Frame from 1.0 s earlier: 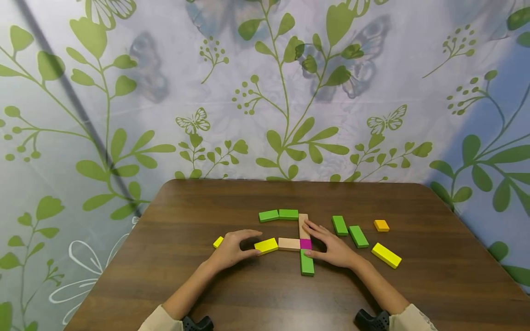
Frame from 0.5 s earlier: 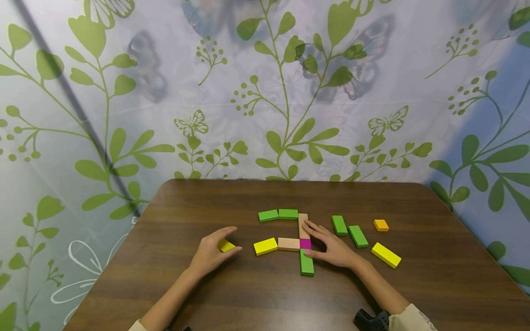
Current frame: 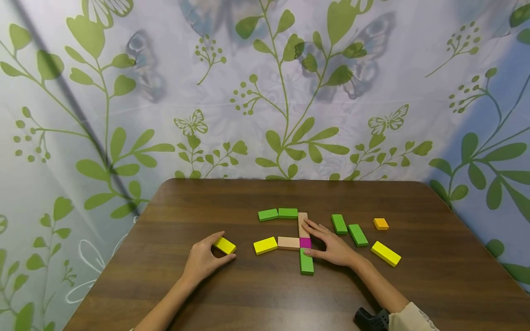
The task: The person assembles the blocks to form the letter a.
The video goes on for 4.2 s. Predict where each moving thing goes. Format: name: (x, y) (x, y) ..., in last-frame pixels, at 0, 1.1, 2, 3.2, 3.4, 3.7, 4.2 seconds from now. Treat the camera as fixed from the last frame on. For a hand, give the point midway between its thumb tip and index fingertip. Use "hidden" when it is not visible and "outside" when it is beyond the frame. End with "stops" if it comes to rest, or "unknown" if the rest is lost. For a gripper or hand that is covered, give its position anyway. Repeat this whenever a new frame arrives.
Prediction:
yellow rectangular block: (224, 245) (240, 262) (248, 268) stops
left hand: (232, 245) (247, 263) (251, 269) stops

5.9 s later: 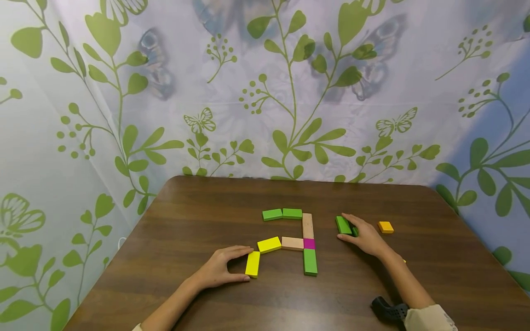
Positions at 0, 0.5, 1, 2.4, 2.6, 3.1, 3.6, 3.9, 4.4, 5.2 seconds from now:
green rectangular block: (344, 225) (340, 223) (288, 264) (268, 289) stops
right hand: (345, 225) (340, 223) (289, 266) (275, 293) stops

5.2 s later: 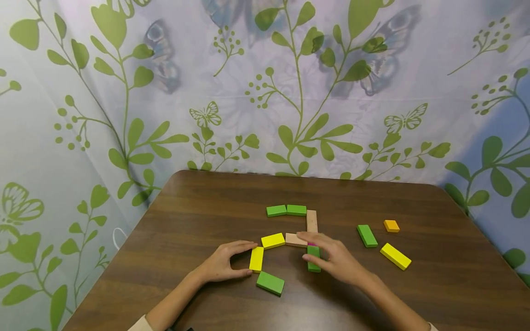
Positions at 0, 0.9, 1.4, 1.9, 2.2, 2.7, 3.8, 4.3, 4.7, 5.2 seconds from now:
green rectangular block: (367, 235) (367, 233) (361, 232) (318, 279) (309, 293) (308, 294) (299, 285) stops
right hand: (306, 248) (368, 234) (362, 234) (321, 278) (311, 295) (309, 296) (302, 284) (301, 285) (301, 285) (321, 257)

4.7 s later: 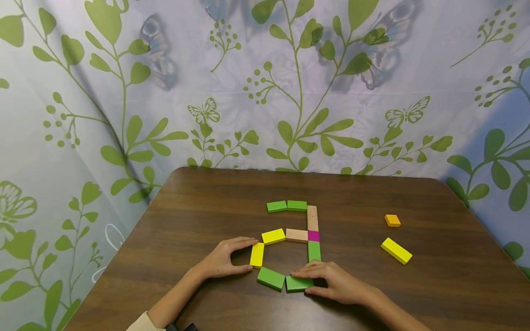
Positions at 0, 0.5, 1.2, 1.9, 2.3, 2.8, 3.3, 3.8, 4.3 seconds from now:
small orange square block: (393, 221) (393, 221) (393, 221) (390, 218) (384, 216) (345, 242) (334, 273) (334, 271) (332, 275)
right hand: (302, 283) (322, 256) (392, 214) (395, 220) (388, 218) (349, 243) (338, 272) (340, 272) (338, 277)

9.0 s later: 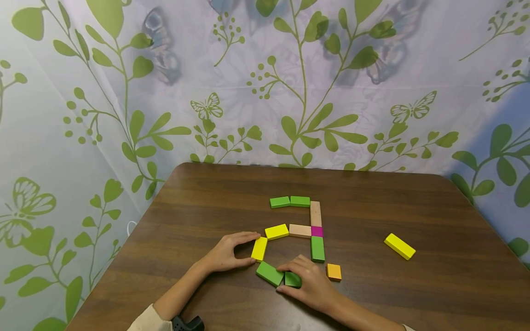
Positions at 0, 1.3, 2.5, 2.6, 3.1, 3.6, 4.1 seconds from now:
small orange square block: (334, 271) (334, 271) (324, 272) (321, 272) (317, 269) stops
right hand: (281, 281) (293, 276) (331, 275) (328, 275) (324, 273) unknown

